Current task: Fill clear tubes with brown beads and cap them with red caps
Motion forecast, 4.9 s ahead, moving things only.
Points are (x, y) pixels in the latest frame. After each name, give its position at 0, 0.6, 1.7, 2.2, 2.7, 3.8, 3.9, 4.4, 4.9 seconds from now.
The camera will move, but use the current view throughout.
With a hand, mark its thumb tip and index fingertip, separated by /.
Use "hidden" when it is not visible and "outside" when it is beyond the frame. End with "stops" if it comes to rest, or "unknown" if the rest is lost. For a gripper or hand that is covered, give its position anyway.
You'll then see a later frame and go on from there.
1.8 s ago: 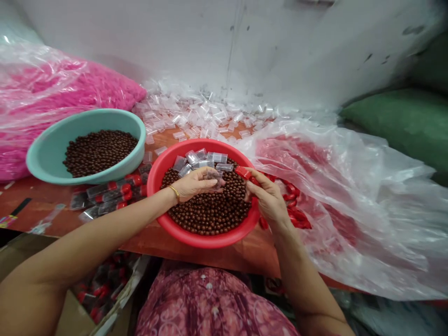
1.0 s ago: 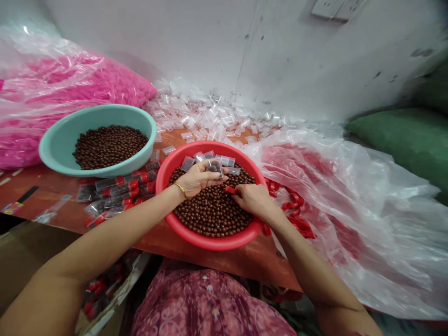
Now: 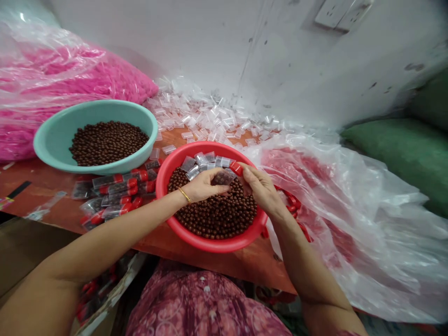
clear plastic tube: (224, 177) (223, 187) (189, 178) hidden hidden hidden hidden hidden hidden
red cap: (237, 168) (231, 182) (196, 174) hidden hidden hidden hidden hidden hidden
clear plastic tube: (193, 173) (193, 173) (193, 173) (193, 173) (199, 176) (218, 186) (220, 186) stops
red cap: hidden hidden hidden hidden (291, 199) (304, 209) (304, 208) (262, 183) (231, 180)
left hand: (234, 190)/(232, 179) (229, 195)/(226, 192) (202, 184)/(198, 177) (166, 175)/(164, 167) (197, 172)/(198, 174) (212, 192)/(217, 191) (216, 194)/(222, 191) (236, 202)/(230, 193) (227, 200)/(222, 196)
right hand: (242, 168)/(228, 166) (235, 190)/(226, 175) (281, 179)/(266, 170) (274, 203)/(280, 207) (286, 204)/(287, 201) (291, 212)/(293, 211) (293, 211)/(294, 211) (264, 187)/(256, 182) (233, 185)/(226, 177)

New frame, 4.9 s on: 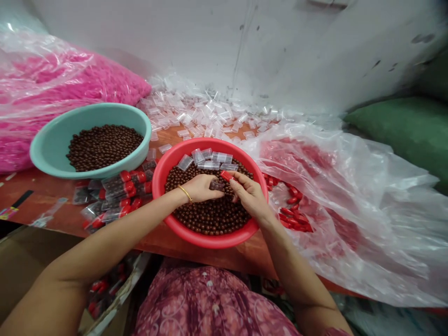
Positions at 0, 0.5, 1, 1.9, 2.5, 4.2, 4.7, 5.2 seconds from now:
clear plastic tube: (218, 185) (220, 188) (220, 188) (219, 186) (225, 199) hidden hidden hidden
red cap: (227, 175) (231, 181) (236, 184) (229, 182) (234, 198) hidden hidden hidden
clear plastic tube: (185, 162) (185, 162) (185, 162) (185, 162) (185, 162) (192, 162) (206, 166) (222, 172)
left hand: (224, 196)/(219, 193) (228, 204)/(222, 200) (229, 205)/(225, 200) (231, 197)/(225, 194) (230, 209)/(223, 207) (192, 165)/(186, 159) (203, 186)/(203, 187) (227, 182)/(224, 172)
right hand: (229, 181)/(222, 173) (226, 189)/(224, 181) (228, 197)/(233, 190) (232, 192)/(223, 176) (239, 159)/(214, 160) (289, 210)/(287, 210) (279, 197)/(279, 195) (282, 190)/(281, 187)

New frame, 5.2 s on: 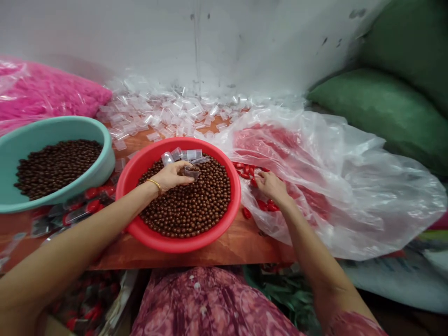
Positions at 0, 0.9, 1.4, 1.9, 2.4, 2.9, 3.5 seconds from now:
clear plastic tube: (191, 173) (187, 181) (186, 186) (186, 182) (186, 180) (183, 180) (182, 185)
red cap: hidden (258, 161) (201, 173) (205, 170) (195, 170) (194, 170) (190, 179)
left hand: (196, 182)/(194, 172) (194, 186)/(193, 179) (192, 189)/(196, 185) (193, 187)/(194, 181) (197, 188)/(195, 179) (196, 186)/(192, 182) (195, 191)/(186, 189)
right hand: (257, 178)/(257, 174) (251, 170)/(251, 170) (190, 191)/(191, 177) (196, 178)/(203, 176) (199, 174)/(192, 168) (207, 175)/(194, 167) (202, 188)/(184, 176)

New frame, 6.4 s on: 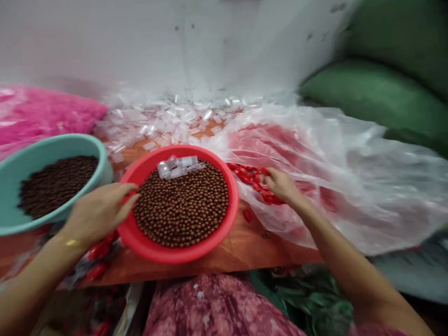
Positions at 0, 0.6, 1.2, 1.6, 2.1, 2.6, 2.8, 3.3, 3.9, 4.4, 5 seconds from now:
clear plastic tube: (164, 170) (166, 169) (179, 178) (188, 186) (185, 190) (187, 194) (188, 195) (189, 198) (195, 207) (164, 203) hidden
red cap: hidden (214, 172) (216, 175) (209, 173) (207, 177) (198, 178) (194, 184) (193, 191) (199, 205) (170, 196) hidden
left hand: (133, 198)/(136, 192) (162, 173)/(164, 171) (177, 201)/(177, 204) (193, 194)/(193, 188) (193, 197)/(192, 194) (196, 206)/(194, 195) (197, 204)/(194, 197) (193, 205)/(189, 204) (199, 215)/(196, 210) (171, 205)/(165, 199) (116, 201)/(114, 195)
right hand: (264, 176)/(257, 174) (208, 180)/(205, 186) (220, 171)/(214, 185) (211, 178)/(210, 173) (203, 185)/(202, 183) (198, 182)/(198, 187) (196, 187)/(190, 189) (194, 198)/(186, 187) (193, 168)/(173, 175) (213, 164)/(197, 163) (256, 188)/(260, 190)

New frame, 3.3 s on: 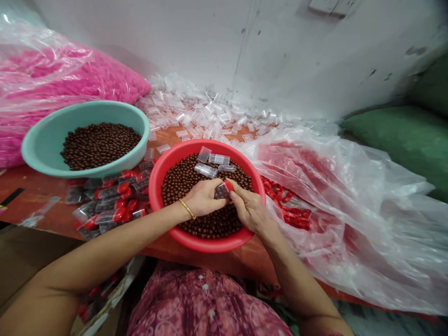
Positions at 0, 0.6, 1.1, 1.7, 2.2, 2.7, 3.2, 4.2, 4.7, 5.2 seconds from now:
clear plastic tube: (221, 191) (224, 203) (205, 188) hidden hidden hidden hidden hidden hidden hidden
red cap: (228, 187) (232, 201) (210, 184) hidden hidden hidden hidden hidden hidden hidden
clear plastic tube: (206, 170) (206, 170) (206, 170) (206, 170) (211, 167) (217, 183) (208, 181) (211, 188) (224, 178) (224, 176)
red cap: hidden hidden hidden hidden hidden hidden hidden hidden (285, 210) (313, 195)
clear plastic tube: hidden hidden hidden hidden hidden (217, 182) (217, 176) (186, 170) stops
left hand: (225, 199)/(221, 198) (227, 211)/(224, 205) (209, 193)/(203, 186) (158, 173)/(154, 167) (209, 170)/(208, 168) (224, 198)/(222, 186) (224, 192)/(213, 191) (210, 192)/(206, 193) (230, 188)/(225, 179) (232, 181)/(224, 178)
right hand: (229, 193)/(221, 180) (242, 165)/(213, 165) (263, 167)/(241, 161) (279, 204)/(281, 206) (298, 196)/(293, 195) (228, 179)/(223, 182) (220, 175)/(222, 180) (300, 207)/(294, 206) (282, 213)/(286, 216) (301, 190)/(297, 198)

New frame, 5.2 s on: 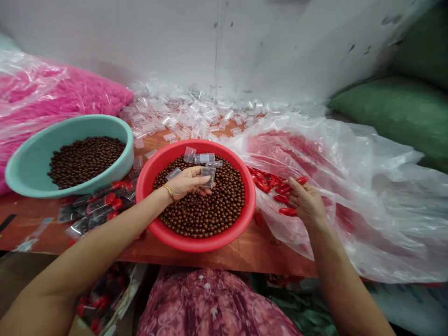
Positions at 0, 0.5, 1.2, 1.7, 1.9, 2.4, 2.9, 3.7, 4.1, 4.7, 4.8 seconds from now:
clear plastic tube: (208, 175) (213, 180) (210, 184) (210, 189) (216, 200) (212, 200) hidden hidden hidden hidden hidden
red cap: (301, 181) (224, 171) (217, 176) (217, 186) (225, 197) (219, 198) hidden hidden hidden hidden hidden
clear plastic tube: (174, 175) (174, 175) (174, 175) (174, 175) (174, 175) (174, 175) (174, 175) (199, 182) (212, 186) (206, 181) (206, 185)
red cap: hidden hidden hidden hidden hidden hidden (281, 199) (275, 194) (266, 193) (228, 176) (225, 176)
left hand: (215, 179)/(211, 177) (222, 191)/(219, 179) (222, 193)/(219, 183) (219, 201)/(214, 197) (225, 212)/(216, 208) (217, 202)/(212, 201) (117, 190)/(114, 187) (194, 187)/(193, 191) (209, 191)/(212, 191) (217, 185)/(212, 186) (218, 189)/(214, 188)
right hand: (288, 178)/(287, 186) (225, 176)/(224, 169) (227, 184)/(215, 171) (224, 189)/(213, 184) (233, 164)/(212, 164) (231, 161)/(204, 160) (281, 198)/(282, 198) (264, 195)/(271, 194) (257, 195)/(258, 193) (227, 177)/(225, 179) (225, 176)/(224, 180)

